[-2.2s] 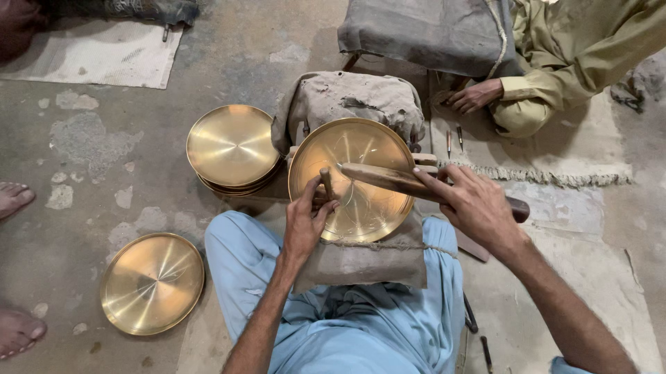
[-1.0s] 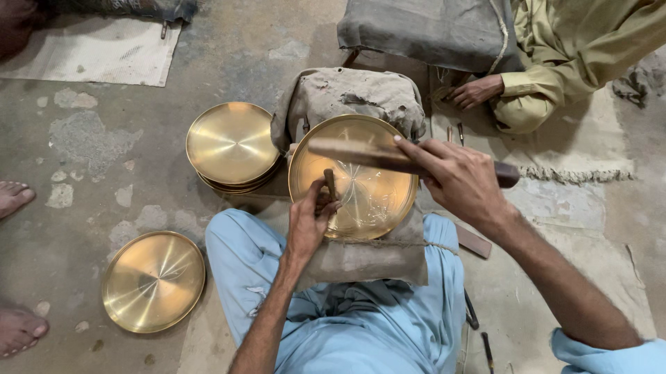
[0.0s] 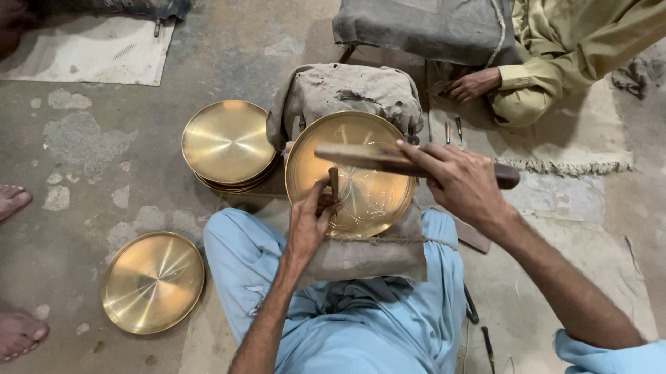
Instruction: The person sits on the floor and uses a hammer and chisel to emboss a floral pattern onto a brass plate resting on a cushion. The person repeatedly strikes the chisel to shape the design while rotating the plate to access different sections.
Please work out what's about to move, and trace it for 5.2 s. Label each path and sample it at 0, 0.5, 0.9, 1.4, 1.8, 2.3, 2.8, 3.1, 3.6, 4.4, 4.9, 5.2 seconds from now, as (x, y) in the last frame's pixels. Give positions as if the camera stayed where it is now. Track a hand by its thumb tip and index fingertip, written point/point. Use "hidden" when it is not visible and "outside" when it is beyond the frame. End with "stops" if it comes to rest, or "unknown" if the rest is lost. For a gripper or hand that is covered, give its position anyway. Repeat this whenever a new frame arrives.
wooden mallet stick: (416, 164) (422, 166) (428, 179) (431, 202) (438, 206) (439, 210) (442, 212) (449, 207) (450, 206) (455, 189) (443, 216) (453, 217)
small chisel: (334, 185) (337, 186) (339, 187) (363, 192) (366, 195) (370, 193) (371, 195) (368, 195) (365, 194) (360, 192) (343, 182) (360, 189)
left hand: (337, 206)/(333, 180) (338, 207)/(333, 179) (340, 212)/(335, 181) (355, 207)/(366, 178) (357, 208)/(369, 181) (356, 210)/(370, 183) (351, 212)/(369, 185) (351, 212)/(367, 184) (350, 213)/(363, 183) (345, 211)/(358, 180) (343, 202)/(344, 172) (354, 209)/(360, 177)
right hand: (428, 175)/(402, 142) (434, 178)/(408, 146) (439, 197)/(420, 154) (445, 220)/(427, 181) (448, 220)/(444, 181) (448, 225)/(445, 188) (451, 226)/(446, 191) (448, 228)/(448, 195) (448, 223)/(448, 192) (445, 214)/(448, 180) (454, 233)/(445, 201) (441, 241)/(456, 211)

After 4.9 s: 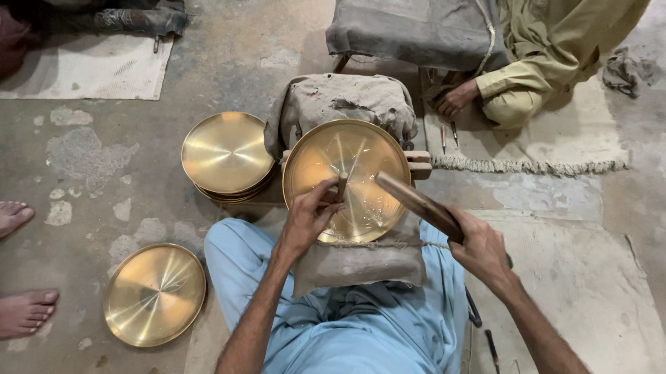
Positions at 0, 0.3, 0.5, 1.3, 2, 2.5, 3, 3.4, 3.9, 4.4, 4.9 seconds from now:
wooden mallet stick: (441, 219) (451, 220) (448, 215) (449, 215) (445, 240) (438, 247) (438, 251) (436, 252) (437, 252) (449, 243) (448, 222)
small chisel: (341, 189) (358, 195) (362, 194) (369, 200) (373, 205) (374, 207) (375, 211) (375, 214) (373, 214) (359, 194) (366, 194)
left hand: (342, 209)/(341, 179) (353, 215)/(358, 183) (353, 215)/(362, 184) (355, 219)/(372, 190) (348, 222)/(374, 197) (347, 221)/(374, 199) (350, 218)/(377, 201) (353, 225)/(377, 202) (350, 226)/(371, 205) (356, 215)/(359, 183) (354, 215)/(364, 185)
right hand: (453, 236)/(443, 205) (440, 244)/(454, 214) (436, 237)/(451, 207) (444, 238)/(449, 189) (441, 254)/(455, 210) (442, 267)/(446, 222) (439, 269)/(446, 226) (441, 273)/(446, 229) (440, 272)/(444, 228) (444, 261)/(453, 220) (455, 245)/(451, 204)

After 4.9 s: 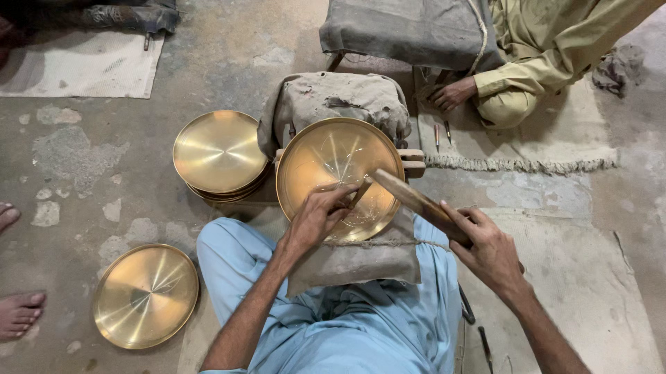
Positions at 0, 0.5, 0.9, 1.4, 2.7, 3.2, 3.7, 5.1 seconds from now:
wooden mallet stick: (441, 220) (446, 202) (447, 193) (440, 180) (399, 163) (421, 162) (402, 159) (433, 200)
small chisel: (360, 192) (357, 191) (358, 194) (350, 192) (320, 204) (321, 204) (318, 207) (359, 197)
left hand: (348, 214)/(358, 184) (347, 212)/(356, 183) (346, 215)/(352, 186) (342, 213)/(347, 183) (339, 216)/(320, 207) (338, 213)/(320, 205) (338, 214)/(320, 205) (347, 218)/(357, 191)
right hand: (448, 243)/(444, 203) (451, 222)/(442, 180) (454, 221)/(447, 175) (450, 208)/(436, 164) (404, 168)/(367, 142) (422, 164)/(384, 149) (398, 163)/(361, 150) (443, 219)/(437, 178)

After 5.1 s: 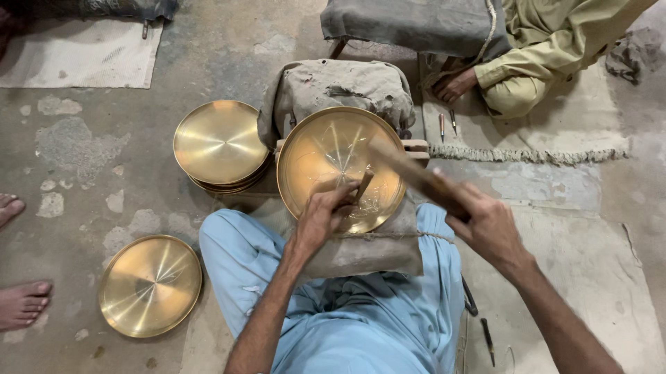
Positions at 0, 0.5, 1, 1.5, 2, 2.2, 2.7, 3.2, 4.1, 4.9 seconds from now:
wooden mallet stick: (437, 191) (442, 230) (442, 206) (436, 179) (441, 195) (440, 207) (444, 197) (438, 217) (441, 209) (436, 177)
small chisel: (362, 188) (375, 206) (344, 187) (346, 187) (365, 193) (370, 199) (364, 196) (365, 194) (368, 193) (351, 186)
left hand: (350, 210)/(360, 182) (353, 220)/(373, 193) (346, 206)/(341, 177) (347, 209)/(342, 178) (351, 214)/(363, 185) (352, 216)/(369, 188) (349, 216)/(361, 186) (351, 210)/(363, 181) (351, 213)/(365, 182) (345, 208)/(348, 178)
right hand: (447, 211)/(442, 169) (444, 244)/(453, 203) (448, 224)/(433, 185) (441, 197)/(422, 157) (445, 220)/(442, 176) (444, 228)/(444, 185) (447, 224)/(444, 181) (443, 236)/(437, 196) (446, 234)/(442, 190) (445, 197)/(432, 155)

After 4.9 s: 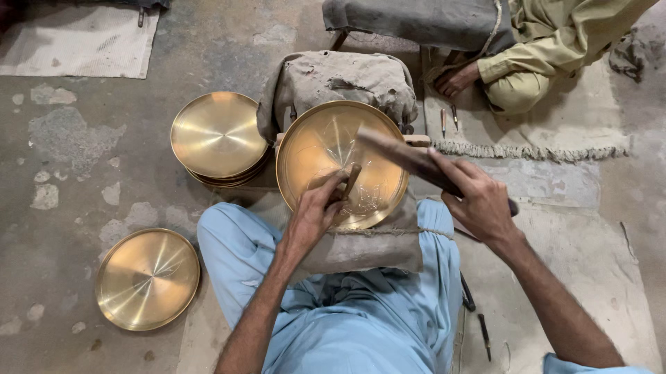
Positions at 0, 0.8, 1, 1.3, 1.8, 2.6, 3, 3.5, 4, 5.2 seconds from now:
wooden mallet stick: (437, 172) (402, 147) (416, 149) (407, 155) (431, 207) (445, 232) (438, 229) (438, 227) (440, 219) (437, 171)
small chisel: (351, 181) (320, 190) (319, 190) (327, 186) (364, 192) (372, 197) (372, 197) (371, 197) (363, 192) (343, 183)
left hand: (344, 203)/(348, 173) (335, 204)/(318, 188) (335, 205)/(317, 186) (339, 208)/(324, 180) (348, 208)/(362, 183) (344, 206)/(366, 189) (343, 209)/(367, 190) (340, 210)/(365, 189) (343, 211)/(360, 181) (336, 205)/(340, 171)
right hand: (445, 193)/(433, 150) (408, 154)/(377, 134) (415, 151)/(381, 137) (427, 170)/(396, 141) (440, 228)/(431, 186) (440, 248)/(451, 207) (439, 248)/(443, 208) (439, 243)/(446, 205) (441, 235)/(443, 194) (440, 195)/(433, 151)

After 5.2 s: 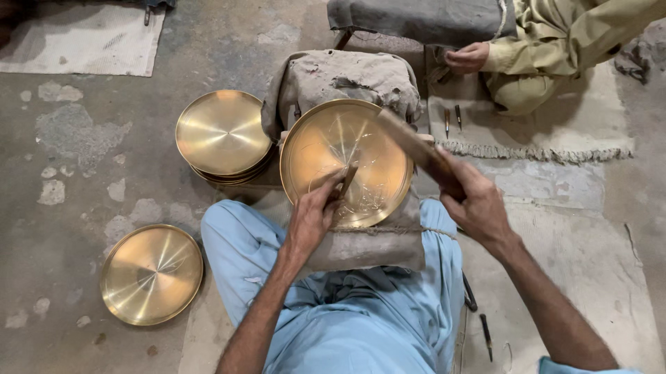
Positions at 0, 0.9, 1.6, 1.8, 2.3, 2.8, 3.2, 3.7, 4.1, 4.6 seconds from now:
wooden mallet stick: (440, 170) (427, 159) (405, 145) (421, 155) (432, 192) (437, 239) (437, 222) (432, 211) (447, 241) (430, 246)
small chisel: (347, 182) (326, 183) (325, 182) (332, 180) (357, 186) (355, 184) (349, 181) (357, 191) (371, 204) (369, 196)
left hand: (339, 203)/(343, 170) (335, 201)/(320, 178) (336, 201)/(322, 175) (337, 200)/(328, 173) (344, 208)/(353, 177) (342, 208)/(354, 176) (342, 205)/(345, 172) (342, 209)/(354, 181) (342, 221)/(366, 196) (340, 210)/(356, 187)
right hand: (443, 195)/(436, 151) (435, 162)/(397, 144) (420, 155)/(389, 128) (432, 162)/(400, 135) (437, 210)/(432, 173) (438, 257)/(440, 213) (441, 241)/(434, 198) (437, 232)/(435, 185) (434, 258)/(453, 219) (432, 266)/(436, 222)

